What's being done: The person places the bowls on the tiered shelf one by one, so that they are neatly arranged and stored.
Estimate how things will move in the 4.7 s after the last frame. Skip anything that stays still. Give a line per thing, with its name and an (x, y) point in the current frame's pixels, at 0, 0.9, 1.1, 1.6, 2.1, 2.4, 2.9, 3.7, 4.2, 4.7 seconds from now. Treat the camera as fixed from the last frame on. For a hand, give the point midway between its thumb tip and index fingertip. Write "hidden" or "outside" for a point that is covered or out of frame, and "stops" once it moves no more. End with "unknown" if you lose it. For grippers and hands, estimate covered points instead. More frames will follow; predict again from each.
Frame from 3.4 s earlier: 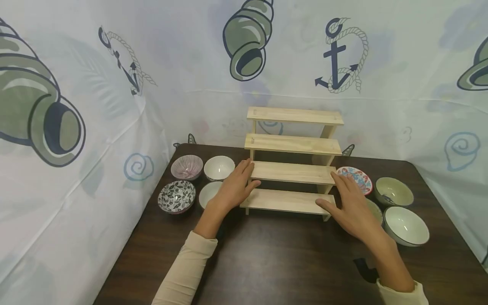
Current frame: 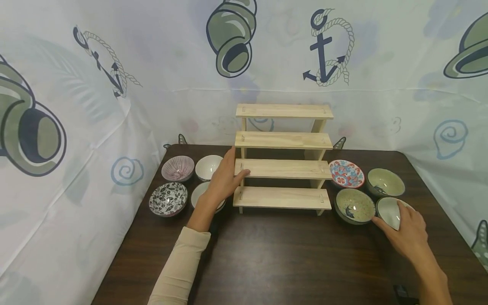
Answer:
white bowl with dark rim: (394, 214) (394, 214) (394, 214) (394, 214) (395, 213) (396, 214) (396, 208) (386, 193) (380, 188) (370, 178)
left hand: (235, 158) (235, 153) (235, 153) (236, 150) (240, 147) (240, 145) stops
right hand: (380, 208) (384, 209) (384, 209) (387, 210) (390, 210) (391, 211) (392, 205) (382, 187) (375, 181) (364, 173)

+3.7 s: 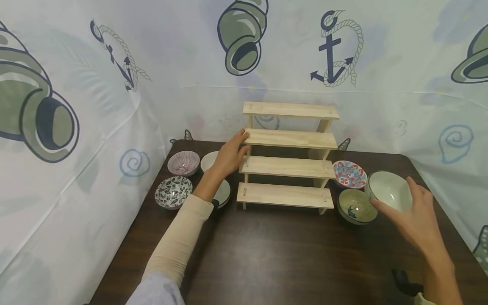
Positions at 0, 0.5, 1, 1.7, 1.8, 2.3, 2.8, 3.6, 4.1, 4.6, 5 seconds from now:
white bowl with dark rim: (390, 192) (384, 187) (374, 177) (354, 162) (351, 161) (335, 150) (322, 140) (309, 132) (299, 130) (287, 125) (284, 121)
right hand: (385, 187) (379, 182) (368, 173) (348, 159) (345, 157) (329, 147) (315, 137) (302, 129) (292, 126) (282, 122) (279, 119)

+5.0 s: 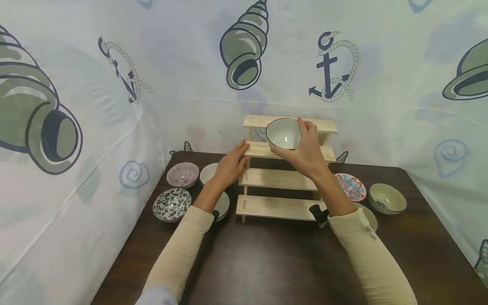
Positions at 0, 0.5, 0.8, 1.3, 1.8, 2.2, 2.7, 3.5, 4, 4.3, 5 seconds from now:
white bowl with dark rim: (284, 135) (285, 131) (284, 129) (282, 125) (277, 118) (273, 114) (270, 110) stops
right hand: (279, 132) (279, 129) (279, 127) (276, 122) (272, 115) (269, 110) (265, 106) (261, 103) (260, 103) (259, 103) (265, 108)

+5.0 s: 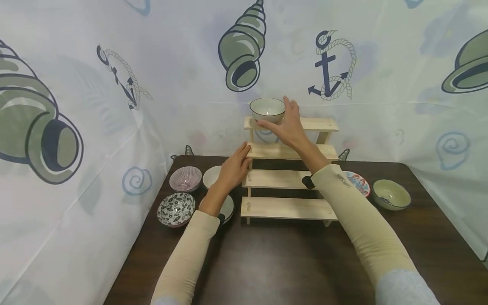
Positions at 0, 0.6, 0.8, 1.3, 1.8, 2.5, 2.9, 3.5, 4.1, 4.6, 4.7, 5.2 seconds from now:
right hand: (266, 109) (279, 116) (283, 118) (287, 123) (294, 132) unknown

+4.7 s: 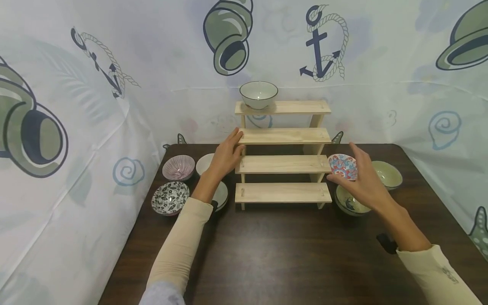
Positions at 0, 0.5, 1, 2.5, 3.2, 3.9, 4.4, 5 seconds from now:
olive green bowl with dark motif: (353, 199) (353, 199) (353, 199) (351, 197) (353, 191) (354, 183) (358, 181) (354, 173)
right hand: (333, 159) (339, 167) (343, 175) (343, 194) (346, 188) (349, 181) (351, 177) (346, 168)

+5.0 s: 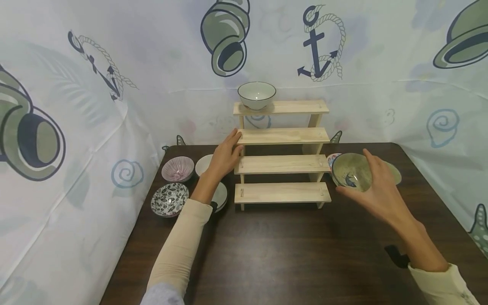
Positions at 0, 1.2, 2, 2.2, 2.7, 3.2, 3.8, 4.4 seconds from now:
olive green bowl with dark motif: (352, 173) (345, 161) (344, 151) (344, 149) (339, 141) (334, 136) (328, 127) (322, 117)
right hand: (344, 167) (338, 156) (336, 146) (335, 144) (330, 136) (326, 130) unknown

